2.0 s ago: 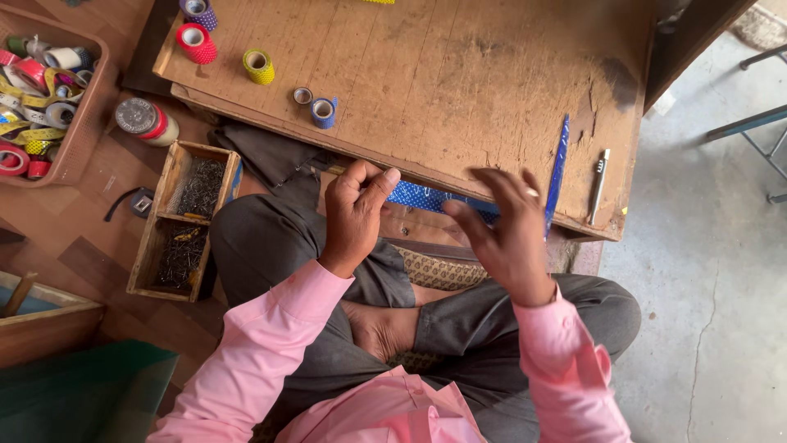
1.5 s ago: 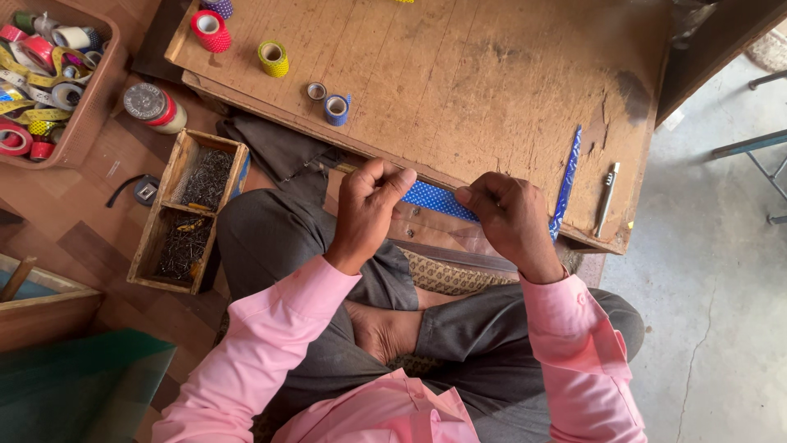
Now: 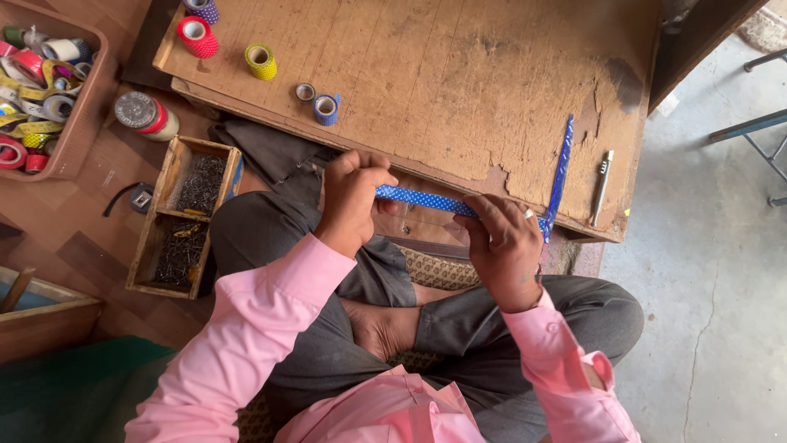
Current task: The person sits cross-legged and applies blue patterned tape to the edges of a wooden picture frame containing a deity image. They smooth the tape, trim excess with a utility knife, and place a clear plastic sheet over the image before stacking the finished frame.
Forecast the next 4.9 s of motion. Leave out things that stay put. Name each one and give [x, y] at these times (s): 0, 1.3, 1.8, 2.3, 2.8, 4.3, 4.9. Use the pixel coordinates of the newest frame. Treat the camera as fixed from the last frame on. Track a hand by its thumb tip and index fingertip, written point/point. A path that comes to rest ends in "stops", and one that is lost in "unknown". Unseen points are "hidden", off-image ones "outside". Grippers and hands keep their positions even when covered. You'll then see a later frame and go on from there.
blue-edged deity picture frame: [440, 206] [403, 187] [400, 195] [382, 179] [375, 179] [499, 152] [453, 128]
small silver tape roll: [305, 92] [305, 92] [305, 92] [305, 92] [305, 92] [305, 92] [291, 62]
left hand: [391, 170]/[384, 162] [410, 176]/[412, 180] [403, 195]/[407, 183] [409, 183]/[414, 155] [355, 179]/[357, 157] [322, 136]/[306, 112] [297, 78]/[299, 67]
right hand: [458, 213]/[469, 196] [401, 204]/[408, 186] [394, 203]/[401, 186] [406, 197]/[439, 128] [451, 152]/[429, 141] [599, 177]/[577, 156] [513, 164]/[502, 167]

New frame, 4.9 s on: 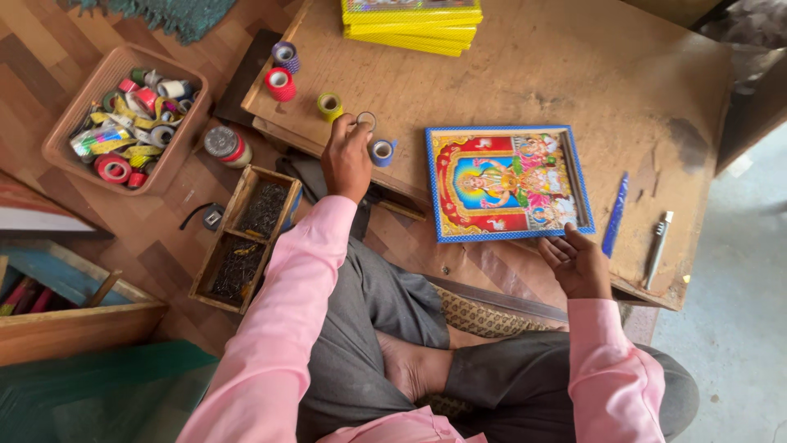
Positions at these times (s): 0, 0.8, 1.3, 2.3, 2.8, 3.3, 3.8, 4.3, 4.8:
small silver tape roll: [365, 121] [498, 264] [481, 294] [492, 276] [482, 271] [463, 258] [436, 229] [444, 227] [443, 227]
left hand: [368, 134]/[372, 125] [475, 282]/[489, 270] [469, 305]/[485, 301] [449, 225]/[439, 221] [488, 280]/[485, 265] [479, 263]/[460, 262] [456, 229]/[440, 227] [462, 227]/[457, 223] [463, 228]/[457, 223]
right hand: [568, 222]/[556, 223] [501, 280]/[499, 258] [497, 295]/[493, 287] [509, 274]/[503, 278] [503, 272]/[494, 276] [535, 254]/[535, 253] [592, 214]/[593, 216] [597, 213]/[598, 217] [598, 213]/[607, 213]

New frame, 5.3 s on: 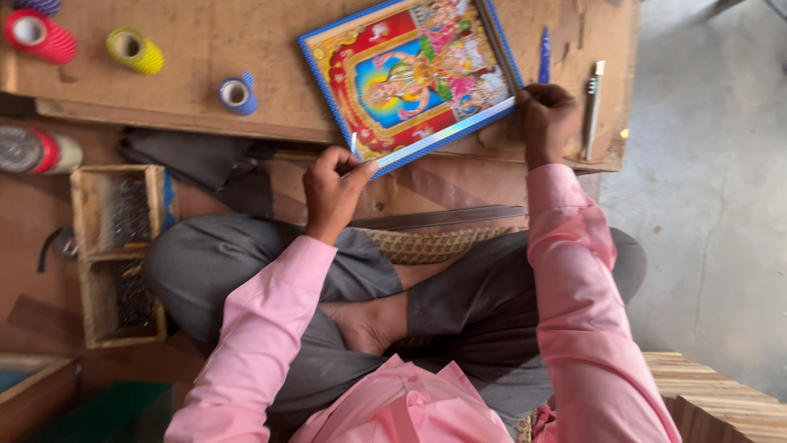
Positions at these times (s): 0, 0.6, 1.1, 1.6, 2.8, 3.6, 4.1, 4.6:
blue-edged deity picture frame: [412, 76] [412, 76] [412, 76] [412, 76] [412, 76] [412, 76] [412, 79] [421, 90]
small silver tape roll: [348, 170] [345, 169] [345, 172] [342, 172] [344, 184] [328, 175] hidden hidden
long blue tape-wrapped blade: [545, 68] [545, 68] [545, 68] [545, 68] [362, 161] [367, 159] [567, 88] [557, 115]
left hand: [372, 163]/[358, 168] [369, 165]/[359, 167] [367, 167]/[342, 146] [365, 167]/[340, 146] [351, 163]/[350, 159] [326, 152]/[329, 146] [368, 171]/[360, 181] [350, 170]/[341, 157]
right hand: [521, 93]/[527, 86] [521, 93]/[526, 87] [499, 101]/[534, 89] [435, 143]/[477, 123] [379, 187]/[376, 164] [391, 189]/[385, 167] [554, 111]/[578, 101] [431, 179]/[438, 155]

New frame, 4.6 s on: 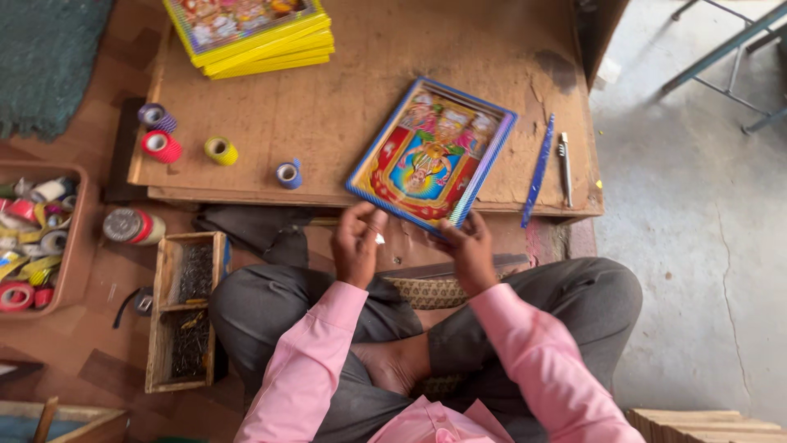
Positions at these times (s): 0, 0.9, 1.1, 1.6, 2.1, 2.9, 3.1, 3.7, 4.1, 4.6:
blue-edged deity picture frame: [430, 156] [392, 148] stops
small silver tape roll: hidden [406, 239] [410, 241] [401, 239] hidden hidden hidden [380, 235] stops
left hand: [380, 215]/[372, 209] [423, 251]/[396, 198] [427, 254]/[398, 200] [417, 239]/[409, 247] [403, 229]/[380, 247] [401, 227]/[385, 246] [400, 228]/[389, 241] [400, 230]/[388, 230] [399, 231]/[387, 231] [397, 232]/[377, 221]
right hand: [445, 220]/[449, 204] [437, 231]/[428, 227] [432, 235]/[424, 230] [436, 224]/[434, 226] [478, 174]/[478, 177] [480, 172]/[484, 172] [489, 169]/[489, 165] [479, 171]/[480, 170] [479, 171]/[481, 171] [405, 226]/[460, 194]

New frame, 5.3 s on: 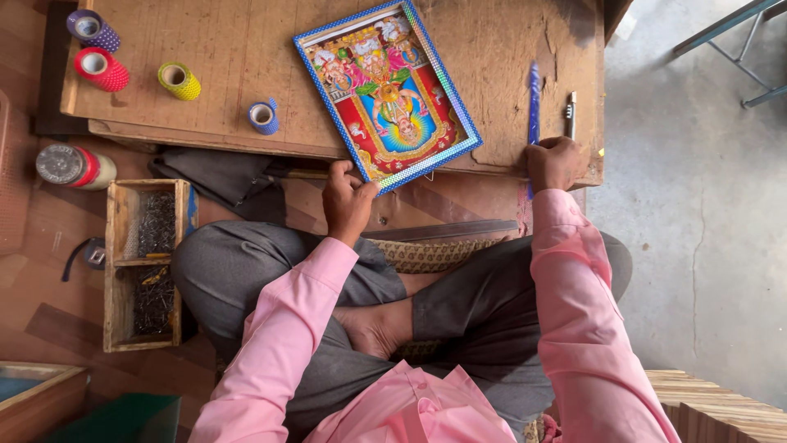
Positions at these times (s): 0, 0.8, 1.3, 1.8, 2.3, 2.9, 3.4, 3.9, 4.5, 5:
blue-edged deity picture frame: [387, 95] [387, 95] [387, 95] [387, 95] [385, 97] [385, 101] [373, 114] [378, 107] [391, 107] [389, 106]
small silver tape roll: hidden hidden [364, 199] [350, 187] [337, 187] [321, 188] [330, 197] [354, 201] [386, 206] [400, 215]
long blue tape-wrapped blade: [534, 123] [398, 172] [371, 173] [375, 170] [534, 111] stops
left hand: [375, 182]/[353, 166] [370, 182]/[360, 172] [367, 181]/[361, 171] [351, 166]/[352, 162] [372, 176]/[373, 179] [312, 151]/[312, 155] [325, 156]/[333, 165] [353, 178]/[329, 152] [415, 214]/[371, 156] [424, 225]/[396, 166]
right hand: [530, 152]/[534, 149] [408, 200]/[412, 174] [388, 203]/[386, 179] [398, 201]/[397, 177] [505, 139]/[531, 131] [394, 187]/[394, 182] [467, 137]/[475, 122] [449, 151]/[454, 139] [421, 201]/[410, 195] [419, 210]/[406, 204]

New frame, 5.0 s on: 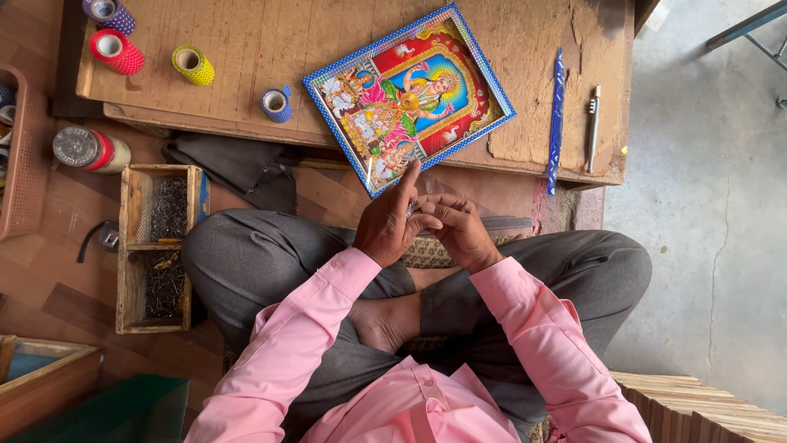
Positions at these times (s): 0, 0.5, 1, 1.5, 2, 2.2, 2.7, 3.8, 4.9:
left hand: [439, 222]/[413, 160] [442, 226]/[424, 164] [428, 203]/[413, 209] [381, 181]/[359, 194] [378, 181]/[361, 199] [379, 182]/[361, 198] [379, 182]/[360, 199] [380, 185]/[365, 202] [379, 185]/[362, 179]
right hand: [433, 206]/[420, 199] [434, 204]/[423, 202] [432, 192]/[429, 196] [509, 105]/[510, 110] [507, 106]/[509, 110] [507, 106]/[509, 110] [509, 107]/[510, 110] [511, 106]/[513, 108] [387, 173]/[451, 145]

